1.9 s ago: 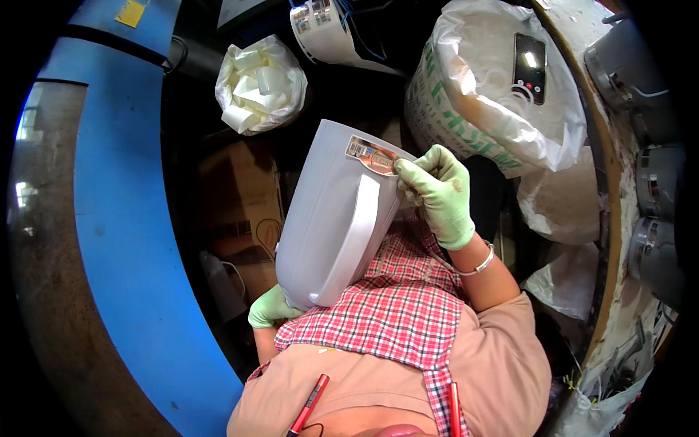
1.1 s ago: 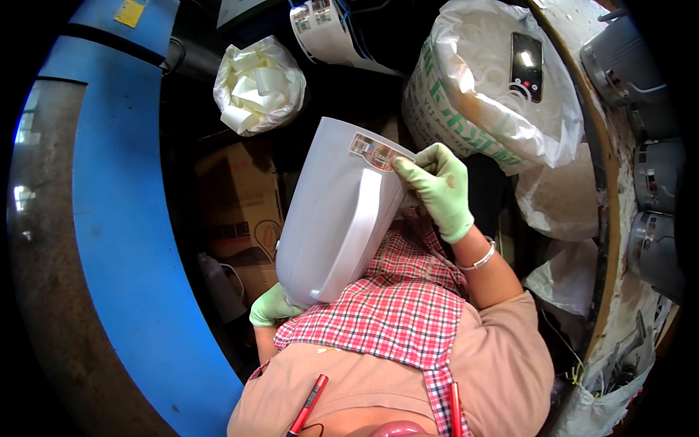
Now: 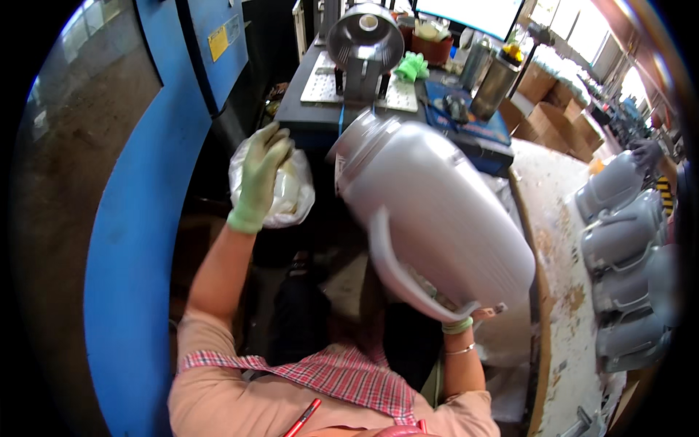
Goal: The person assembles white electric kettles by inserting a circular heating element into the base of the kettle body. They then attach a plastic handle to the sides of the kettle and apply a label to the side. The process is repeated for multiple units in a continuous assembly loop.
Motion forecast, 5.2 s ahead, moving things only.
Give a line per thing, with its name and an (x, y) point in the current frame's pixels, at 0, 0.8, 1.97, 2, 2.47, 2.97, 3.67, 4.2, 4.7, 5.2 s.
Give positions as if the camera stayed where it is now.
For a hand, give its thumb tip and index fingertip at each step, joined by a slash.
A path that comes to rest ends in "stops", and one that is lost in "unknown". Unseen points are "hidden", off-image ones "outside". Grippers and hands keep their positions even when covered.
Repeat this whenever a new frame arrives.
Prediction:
white kettle body: (437, 219) (263, 86) (366, 45) stops
white kettle body: (365, 40) (375, 21) (359, 324) (365, 327) (379, 339) (423, 354) (389, 342) (397, 326) (367, 329) (359, 322)
clear plastic bag of kettle bases: hidden hidden outside outside outside outside outside outside outside (433, 416)
brown cardboard box: hidden hidden outside outside outside outside outside outside outside (442, 436)
left hand: (278, 143)/(279, 125) (268, 161)/(263, 146) (374, 315)/(400, 211) (399, 342)/(415, 212) (379, 349)/(406, 249) (452, 305)/(467, 241) (398, 299)/(423, 246) (404, 303)/(427, 249) (371, 320)/(387, 257) (353, 318)/(372, 258)
right hand: (461, 276)/(456, 277) (413, 38)/(420, 22) (406, 272)/(406, 270) (411, 275)/(412, 273) (495, 433)/(492, 430) outside outside outside outside (488, 380)/(490, 373)

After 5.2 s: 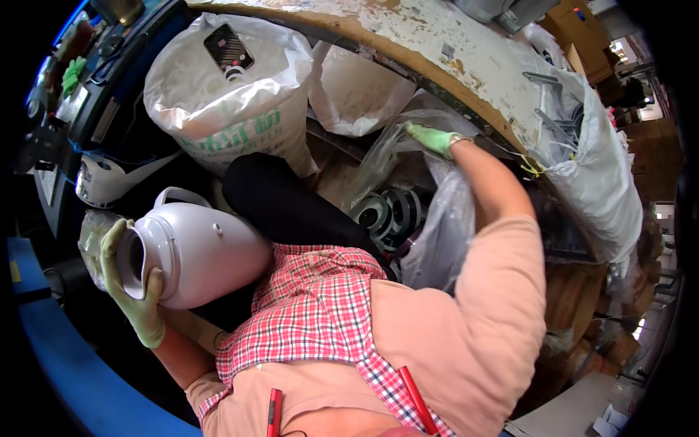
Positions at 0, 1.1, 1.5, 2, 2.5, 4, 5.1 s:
white kettle body: (197, 253) (209, 235) (208, 228) (184, 276) (170, 269) (185, 199) (173, 221)
round metallic kettle base: hidden hidden hidden hidden hidden (266, 86) (323, 143)
clear plastic bag of kettle bases: (410, 208) (418, 230) (434, 255) (382, 188) stops
brown cardboard box: (437, 213) (468, 259) (464, 269) (491, 253) stops
left hand: (159, 271)/(119, 222) (181, 245)/(151, 189) (174, 234)/(149, 178) (131, 322)/(81, 274) (102, 335)/(86, 299) (132, 269)/(137, 252) unknown
right hand: (402, 135)/(401, 126) (440, 293)/(432, 290) (514, 338)/(515, 333) (334, 174)/(347, 175) (346, 172)/(352, 159) (291, 180)/(276, 88) (274, 96)/(262, 120)

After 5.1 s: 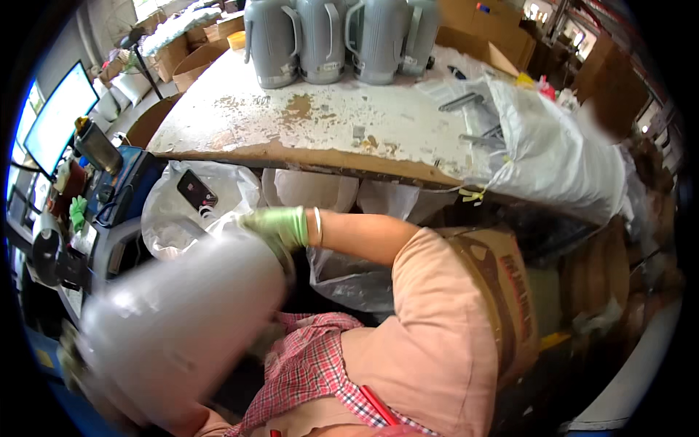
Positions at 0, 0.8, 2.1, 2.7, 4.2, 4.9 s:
white kettle body: (180, 322) (239, 343) (223, 346) (289, 332) (367, 75) (367, 75)
round metallic kettle base: (275, 253) hidden hidden hidden (362, 111) (362, 111)
U-shaped plastic handle: hidden hidden (175, 273) (195, 273) hidden hidden
clear plastic bag of kettle bases: (352, 279) (352, 279) (352, 279) hidden (363, 274) (405, 353)
left hand: (78, 378)/(86, 351) (256, 374)/(217, 327) (173, 338)/(184, 334) (200, 356)/(198, 356) (330, 268)/(327, 268) (398, 289)/(414, 282)
right hand: (230, 229)/(228, 248) (425, 131)/(432, 124) (220, 277)/(213, 287) (225, 275)/(224, 284) (345, 232)/(347, 187) outside

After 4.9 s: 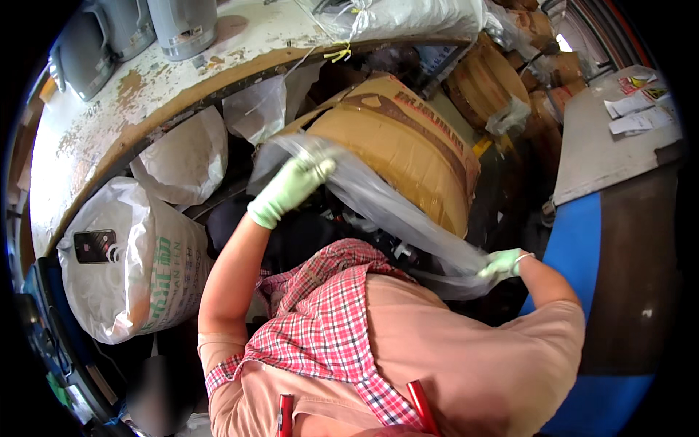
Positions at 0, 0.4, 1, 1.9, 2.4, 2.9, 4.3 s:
clear plastic bag of kettle bases: (371, 224) (374, 158) (383, 152) (359, 184) (359, 193) (379, 172) (392, 129)
brown cardboard box: (393, 158) (393, 158) (393, 158) (385, 169) (380, 169) (392, 164) (401, 141)
left hand: (326, 167)/(335, 153) (326, 74)/(324, 68) (354, 85)/(339, 69) (275, 122)/(262, 117) (264, 185)/(263, 145) (287, 131)/(288, 128) (288, 148)/(289, 155)
right hand: (477, 272)/(470, 271) (463, 165)/(459, 162) (455, 122)/(457, 133) (467, 213)/(468, 208) (441, 275)/(442, 257) (442, 219)/(445, 209) (471, 154)/(469, 152)

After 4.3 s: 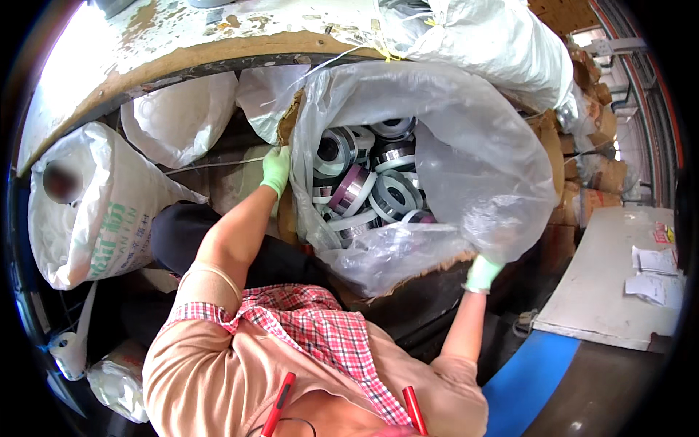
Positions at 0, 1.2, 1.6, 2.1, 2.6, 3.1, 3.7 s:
clear plastic bag of kettle bases: (410, 180) (403, 209) (393, 212) (375, 200) (357, 178) stops
brown cardboard box: (415, 191) (301, 346) stops
left hand: (289, 147)/(288, 154) (361, 126)/(344, 87) (331, 96)/(337, 90) (319, 182)/(333, 144) (314, 178)/(320, 160) (216, 400)/(213, 413) (282, 384)/(279, 386)
right hand: (480, 248)/(480, 244) (492, 228)/(501, 226) (420, 243)/(427, 227) (454, 187)/(465, 190) (373, 157)/(382, 151) (183, 334)/(179, 331) (170, 337)/(171, 337)

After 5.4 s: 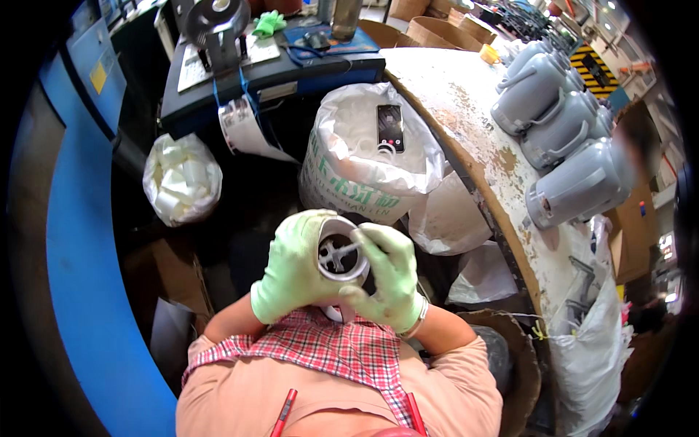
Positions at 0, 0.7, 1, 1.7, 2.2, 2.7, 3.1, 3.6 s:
white kettle body: (339, 258) (328, 254) (334, 253) (309, 234) (317, 238) (329, 240) (317, 245) (325, 246)
small white sealing ring: hidden hidden hidden hidden (403, 143) (365, 220) (345, 253) hidden
left hand: (355, 272)/(343, 221) (352, 258)/(354, 234) (365, 265)/(358, 229) (320, 256)/(298, 211) (330, 262)/(310, 213) (353, 256)/(332, 213) (357, 272)/(339, 222) (359, 276)/(345, 227)
right hand: (339, 273)/(353, 235) (335, 279)/(342, 271) (340, 272)/(350, 265) (401, 67)/(403, 64) (413, 137)/(410, 139) (365, 235)/(363, 225) (359, 275)/(340, 262) (360, 278)/(349, 269)

